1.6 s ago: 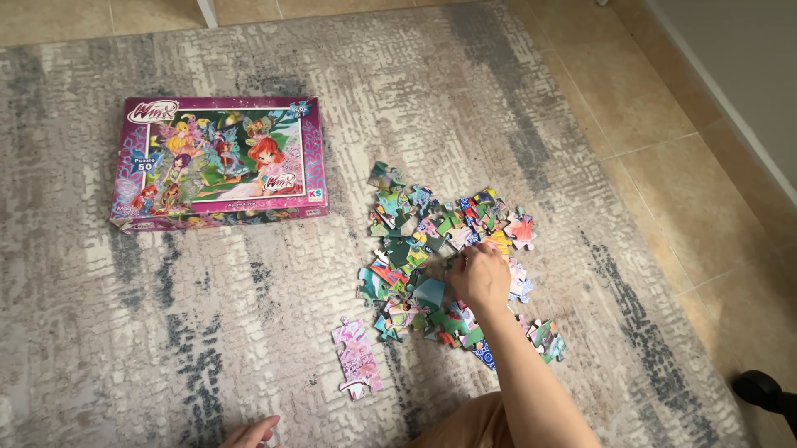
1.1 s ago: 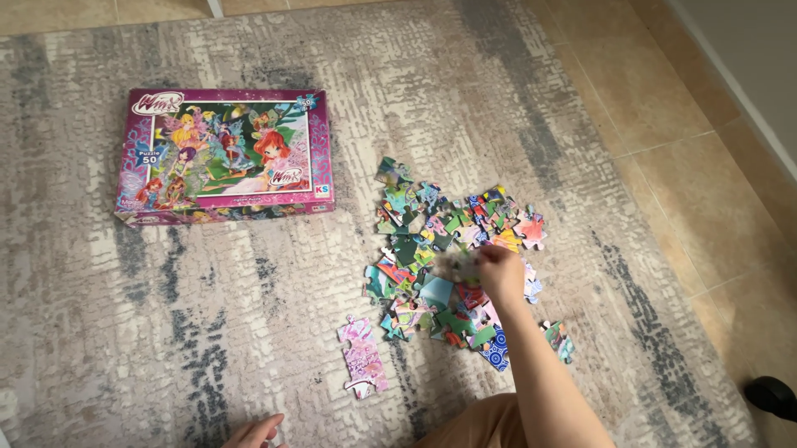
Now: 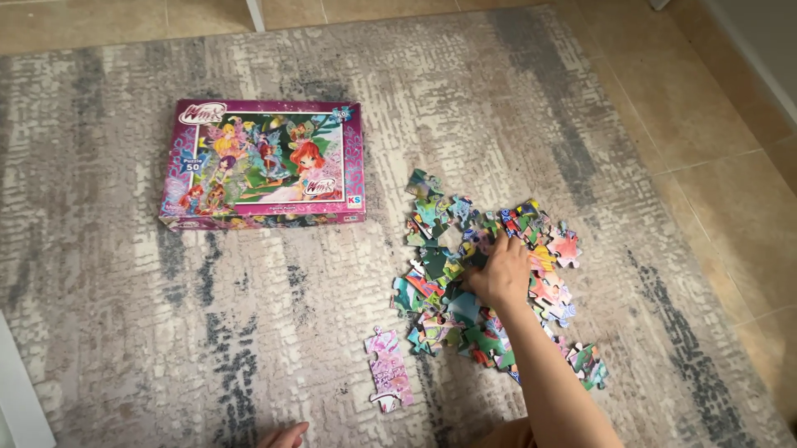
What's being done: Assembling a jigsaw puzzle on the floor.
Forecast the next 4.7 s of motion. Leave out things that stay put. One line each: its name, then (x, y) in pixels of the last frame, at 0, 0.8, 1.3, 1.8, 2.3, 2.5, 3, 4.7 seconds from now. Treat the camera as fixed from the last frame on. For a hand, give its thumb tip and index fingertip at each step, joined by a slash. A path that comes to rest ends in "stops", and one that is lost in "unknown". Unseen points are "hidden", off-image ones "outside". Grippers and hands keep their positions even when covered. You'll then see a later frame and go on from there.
dark green puzzle piece with blonde fairy: hidden (468, 262) (383, 427) (358, 415) (377, 394) (397, 370) (373, 397) (154, 284)
left hand: (303, 446)/(307, 421) (310, 433)/(306, 403) (359, 418)/(365, 393) (332, 423)/(332, 407) (343, 435)/(348, 411) (336, 437)/(345, 412) (320, 435)/(332, 409) (129, 309)/(125, 306)
right hand: (475, 269)/(500, 231) (482, 291)/(491, 257) (407, 420)/(393, 398) (394, 439)/(389, 437) (412, 410)/(408, 421) (429, 385)/(426, 393) (411, 402)/(410, 411) (389, 414)/(389, 407)

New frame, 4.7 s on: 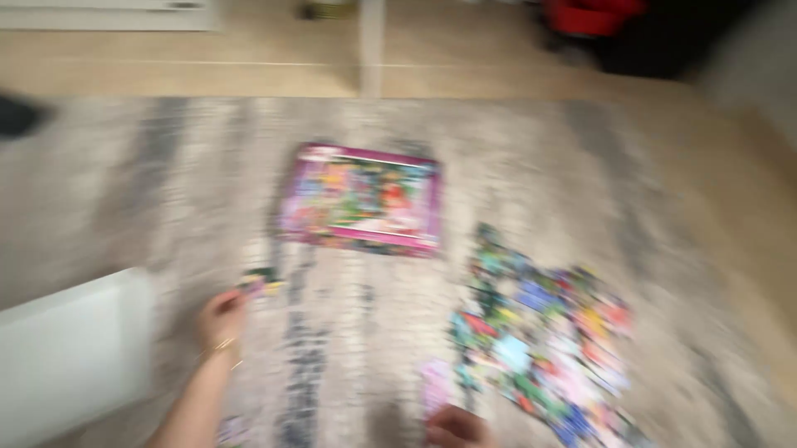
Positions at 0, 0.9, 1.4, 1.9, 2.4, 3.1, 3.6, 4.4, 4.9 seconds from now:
bright green grass puzzle piece: hidden (536, 315) (536, 315) (536, 315) (535, 310) (450, 439) outside outside outside
dark green leafy puzzle piece: hidden hidden (482, 321) (472, 320) (448, 312) stops
left hand: (240, 298)/(238, 295) (533, 335)/(530, 304) (502, 339)/(494, 302) (483, 319)/(482, 299) (524, 328)/(508, 297) (432, 406)/(434, 396) outside outside outside
right hand: (433, 433)/(434, 428) (508, 398)/(487, 423) (509, 400)/(484, 424) (495, 402)/(477, 431) (492, 401)/(473, 428) (467, 436)/(476, 413) outside outside outside

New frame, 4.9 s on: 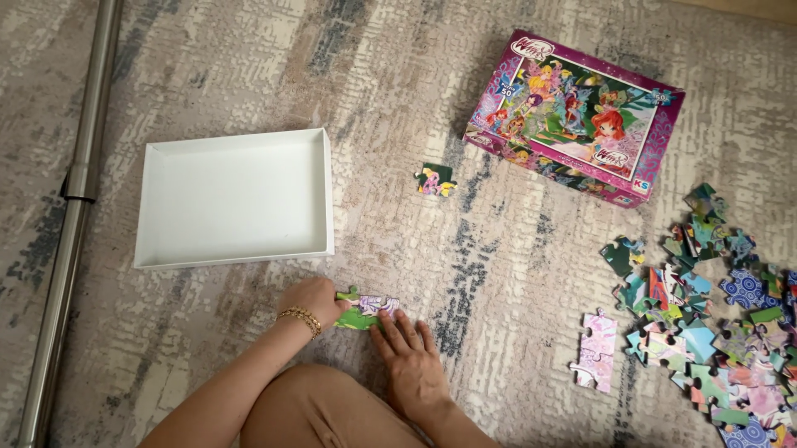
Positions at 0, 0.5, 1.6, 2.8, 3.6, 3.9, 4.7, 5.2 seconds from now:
green puzzle piece with pink stripe: (666, 345) (666, 345) (666, 345) (562, 350) (422, 305) (429, 289) stops
left hand: (351, 308)/(324, 316) (346, 303)/(335, 295) (659, 363)/(659, 340) (560, 384)/(553, 379) (382, 398)/(386, 331) (376, 399)/(388, 335) (381, 398)/(395, 344) (373, 398)/(393, 338)
right hand: (407, 365)/(374, 325) (389, 361)/(379, 317) outside (592, 383)/(584, 364) (431, 310)/(431, 301) (443, 286)/(444, 273) (441, 285)/(442, 276) (447, 291)/(441, 277)

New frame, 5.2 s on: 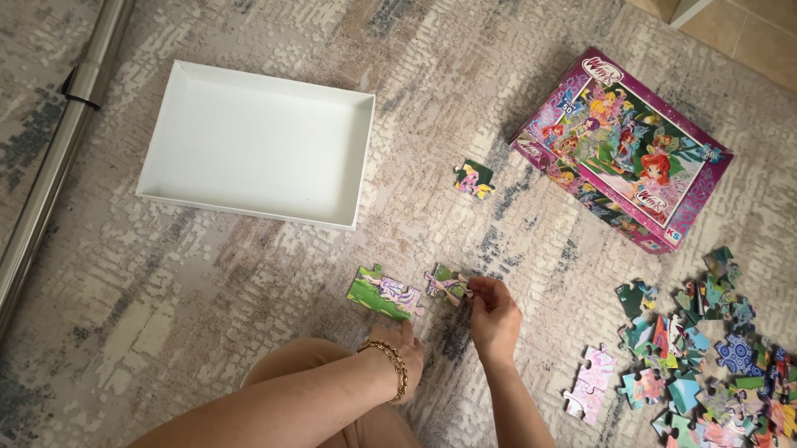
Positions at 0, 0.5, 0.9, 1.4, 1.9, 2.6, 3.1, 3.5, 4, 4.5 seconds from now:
green puzzle piece with pink stripe: (447, 284) (448, 284) (454, 283) (448, 281) (448, 276) (445, 278) (444, 274) (455, 269) (455, 269) hidden
left hand: (390, 393)/(415, 333) (389, 393)/(415, 336) (386, 393)/(415, 334) (388, 397)/(413, 337) (387, 395)/(416, 336) (390, 394)/(414, 339) (406, 375)/(407, 349) (400, 347)/(398, 323) (606, 391)/(618, 368) (729, 366)/(741, 320)
right hand: (478, 296)/(475, 279) (476, 294)/(475, 280) (477, 291)/(475, 279) (459, 263)/(450, 252) (455, 302)/(466, 286) (456, 302)/(462, 288) (458, 298)/(463, 285) (546, 383)/(551, 366) (708, 428)/(706, 414) outside

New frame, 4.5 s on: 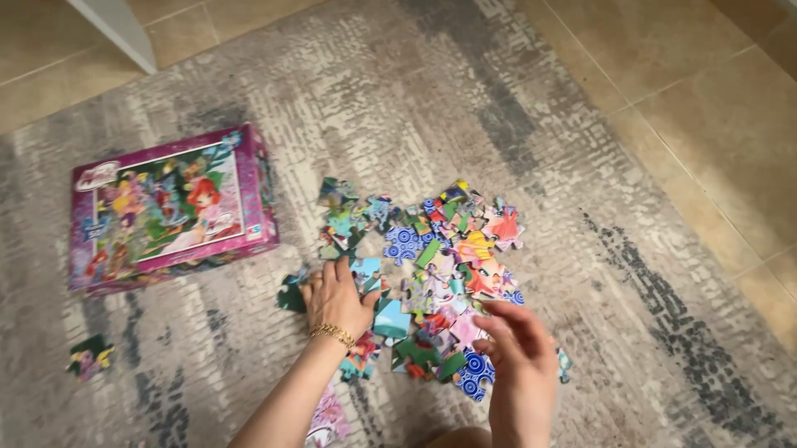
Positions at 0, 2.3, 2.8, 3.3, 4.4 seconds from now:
left hand: (374, 295)/(343, 258) (364, 190)/(367, 186) (386, 213)/(376, 180) (380, 230)/(372, 215) (425, 205)/(405, 194)

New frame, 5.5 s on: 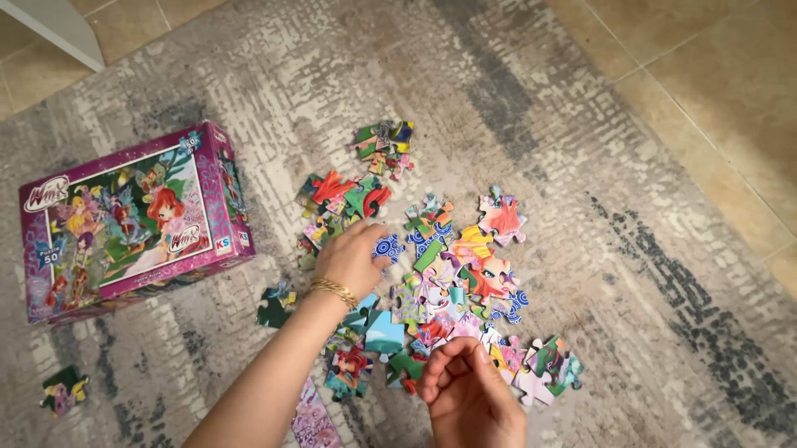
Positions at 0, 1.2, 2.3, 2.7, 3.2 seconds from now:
lilac and green puzzle piece: (412, 300) (412, 300) (412, 300) (432, 281) (445, 408)
left hand: (388, 264)/(384, 235) (431, 247)/(407, 229) (380, 248)/(392, 236) (433, 290)/(424, 267) (429, 406)/(419, 400)
right hand: (487, 352)/(452, 352) (513, 353)/(488, 349) (530, 358)/(508, 354) (541, 357)/(519, 353) (570, 374)/(565, 369)

